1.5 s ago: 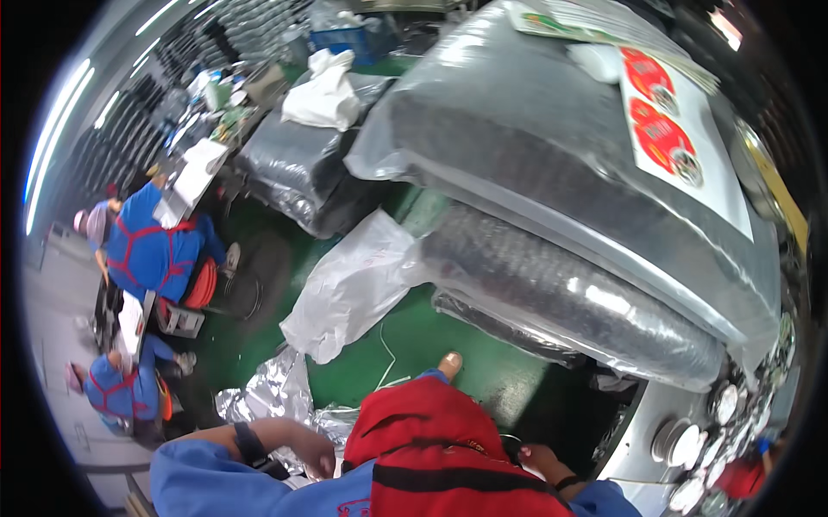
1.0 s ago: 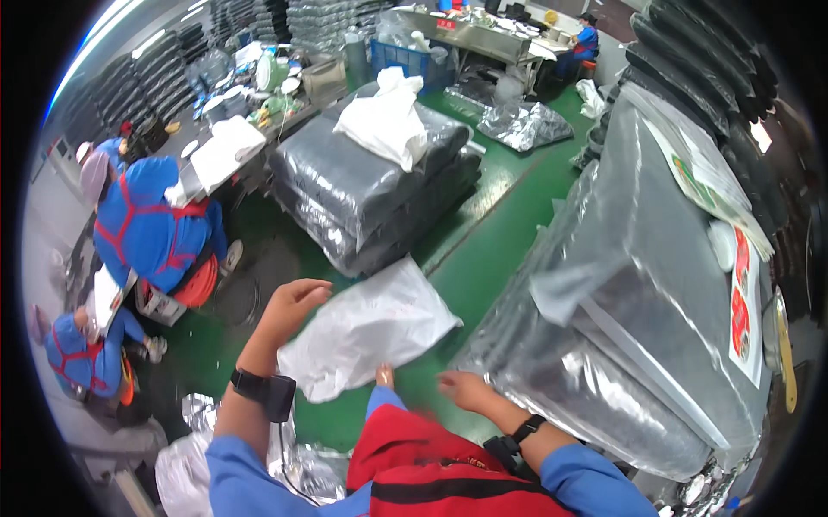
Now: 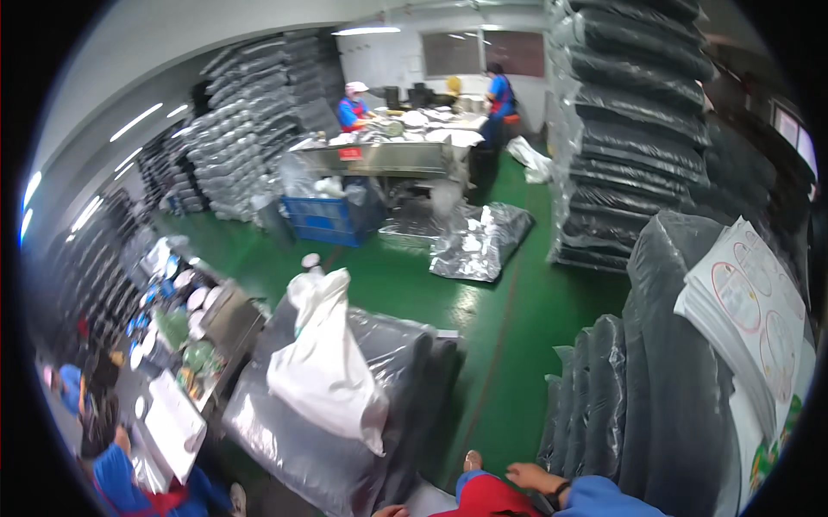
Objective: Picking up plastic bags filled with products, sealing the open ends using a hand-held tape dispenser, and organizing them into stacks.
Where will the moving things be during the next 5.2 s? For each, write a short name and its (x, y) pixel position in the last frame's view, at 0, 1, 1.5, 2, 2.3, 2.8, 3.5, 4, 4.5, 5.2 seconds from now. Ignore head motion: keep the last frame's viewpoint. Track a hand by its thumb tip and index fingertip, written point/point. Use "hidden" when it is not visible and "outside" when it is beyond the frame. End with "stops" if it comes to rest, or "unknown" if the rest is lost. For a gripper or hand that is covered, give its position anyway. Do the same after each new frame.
left hand: (422, 512)/(422, 505) (503, 279)/(501, 286) (535, 228)/(537, 231) (640, 225)/(640, 229) (678, 250)/(677, 255) (715, 253)/(713, 255) (733, 267)/(727, 253) (727, 263)/(725, 266) (730, 267)/(725, 257) (723, 256)/(719, 263)
right hand: (506, 476)/(507, 472) (550, 316)/(552, 320) (583, 277)/(585, 282) (636, 312)/(633, 319) (661, 327)/(659, 335) (741, 300)/(739, 305) (773, 315)/(772, 320) (767, 279)/(765, 281) (753, 276)/(750, 271) (761, 270)/(760, 273)

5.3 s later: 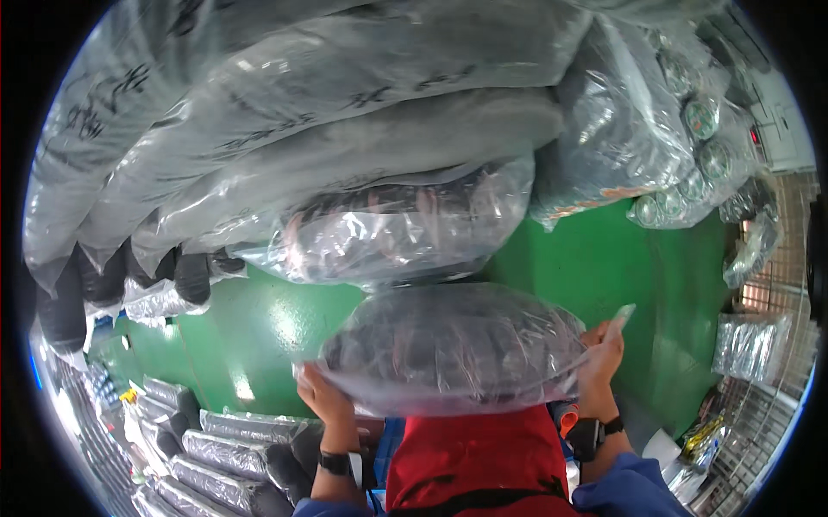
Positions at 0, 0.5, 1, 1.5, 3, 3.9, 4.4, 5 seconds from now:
clear plastic bag of stacked round products: (455, 352) (524, 351) (498, 382) (488, 401) (524, 354) (507, 355) (531, 347) (534, 348)
left hand: (303, 364)/(310, 361) (460, 350)/(462, 353) (461, 405)/(455, 399) (451, 445)/(453, 443) (550, 404)/(573, 375) (459, 371)/(452, 365) (552, 397)/(577, 369) (545, 390)/(575, 360)
right hand: (617, 320)/(602, 334) (654, 345)/(643, 355) (640, 354)/(637, 345) (530, 343)/(529, 329) (660, 379)/(662, 383) (589, 379)/(588, 375) (602, 352)/(604, 342) (619, 359)/(620, 352)

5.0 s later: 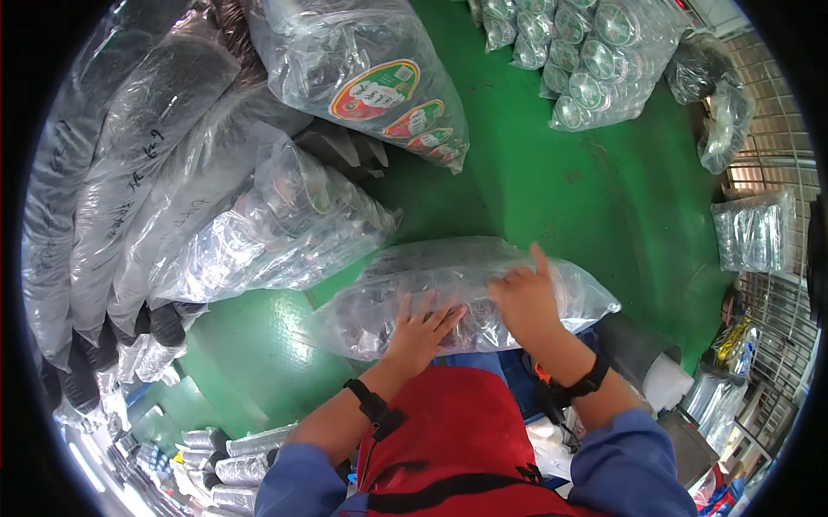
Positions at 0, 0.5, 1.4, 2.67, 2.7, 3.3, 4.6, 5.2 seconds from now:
clear plastic bag of stacked round products: (463, 300) (452, 297) (449, 278) (465, 269) (468, 268) (469, 268) (462, 268) (453, 273)
blue and orange tape dispenser: hidden hidden hidden hidden hidden hidden (617, 349) (514, 296)
left hand: (442, 348)/(461, 309) (433, 315)/(444, 281) (271, 312)/(254, 289) (420, 304)/(451, 297) (418, 304)/(449, 298) (411, 297)/(435, 292) (406, 306)/(429, 298) (425, 312)/(452, 306)
right hand: (500, 299)/(495, 290) (475, 336)/(475, 338) (478, 306)/(475, 307) (594, 287)/(600, 276) (594, 285)/(601, 275) (548, 322)/(550, 318) (612, 384)/(606, 360) (515, 310)/(506, 310)

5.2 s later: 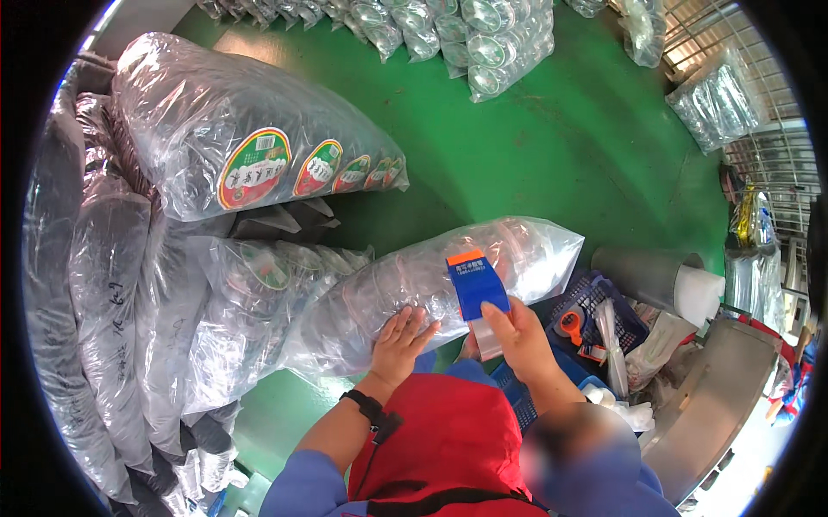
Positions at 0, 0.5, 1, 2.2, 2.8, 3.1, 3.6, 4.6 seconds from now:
clear plastic bag of stacked round products: (427, 291) (438, 287) (455, 318) (459, 320) (511, 342) (511, 342) (511, 342) (481, 326)
blue and orange tape dispenser: (479, 295) (526, 394) (540, 406) (514, 389) (534, 446) (521, 463) (549, 450) (539, 454)
left hand: (415, 339)/(437, 323) (412, 337)/(429, 320) (434, 380)/(443, 355) (423, 377)/(440, 355) (510, 456)/(519, 450) (504, 238)/(498, 247) (539, 440)/(541, 432) (474, 275)/(472, 269)
right hand: (483, 310)/(479, 310) (516, 411)/(516, 382) (538, 425)/(541, 391) (511, 429)/(521, 406) (545, 466)/(546, 452) (521, 490)/(531, 471) (530, 492)/(558, 470) (539, 479)/(541, 468)

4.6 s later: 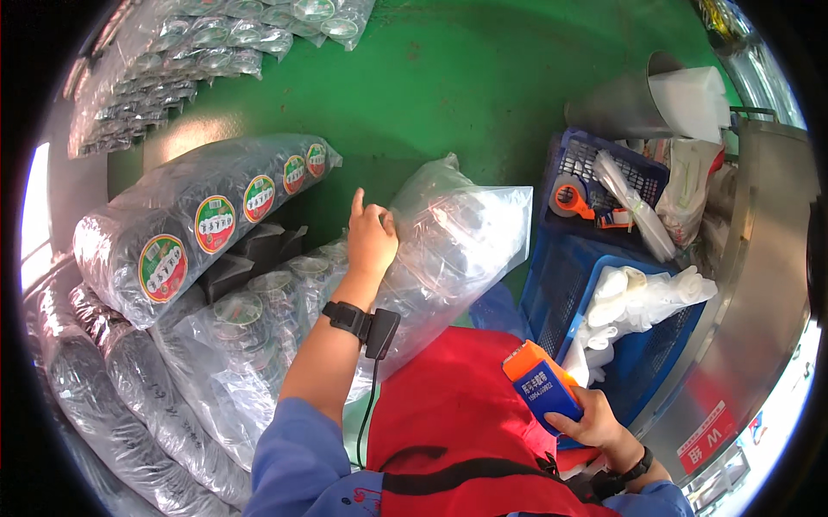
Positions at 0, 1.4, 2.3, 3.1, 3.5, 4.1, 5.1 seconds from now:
clear plastic bag of stacked round products: (437, 258) (404, 271) (413, 274) (389, 285) (383, 286) (383, 286) (373, 282)
blue and orange tape dispenser: (545, 386) (527, 388) (491, 270) (503, 292) (399, 430) (456, 382) (505, 337)
left hand: (388, 217)/(382, 214) (429, 318)/(405, 291) (423, 334)/(416, 300) (343, 382)/(342, 359) (347, 402)/(370, 391) (295, 289)/(282, 270) (330, 387)/(325, 395)
right hand: (548, 420)/(555, 402) (544, 434)/(546, 406) (471, 280)/(492, 277) (486, 303)/(510, 311) (415, 467)/(431, 449) (448, 395)/(473, 394) (504, 371)/(532, 351)

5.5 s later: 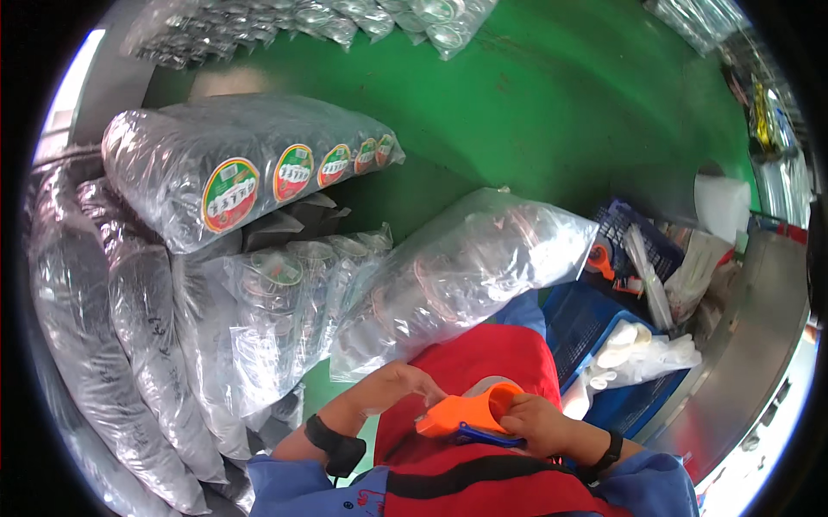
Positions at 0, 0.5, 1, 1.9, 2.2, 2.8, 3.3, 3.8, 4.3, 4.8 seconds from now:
clear plastic bag of stacked round products: (459, 278) (459, 278) (453, 275) (421, 301) (403, 310) (361, 334) (339, 345) (354, 331) (387, 314) (363, 328)
blue and orange tape dispenser: (475, 414) (509, 374) (506, 323) (566, 309) (556, 323) (459, 334) (431, 314) (428, 312) (435, 315) (397, 344)
left hand: (433, 387)/(448, 392) (371, 231)/(371, 233) (364, 289)/(359, 277) (354, 346)/(348, 354) (375, 376)/(370, 372) (369, 373)/(351, 355) (358, 387)/(350, 375) (360, 353)/(355, 362) (394, 359)/(358, 353) (357, 387)/(353, 373)
right hand: (499, 452)/(506, 433) (507, 385)/(520, 391) (484, 334)/(499, 331) (571, 342)/(586, 317) (569, 358)/(587, 328) (480, 372)/(492, 333) (446, 347)/(454, 309) (442, 348)/(456, 313) (457, 346)/(452, 304) (423, 382)/(432, 344)

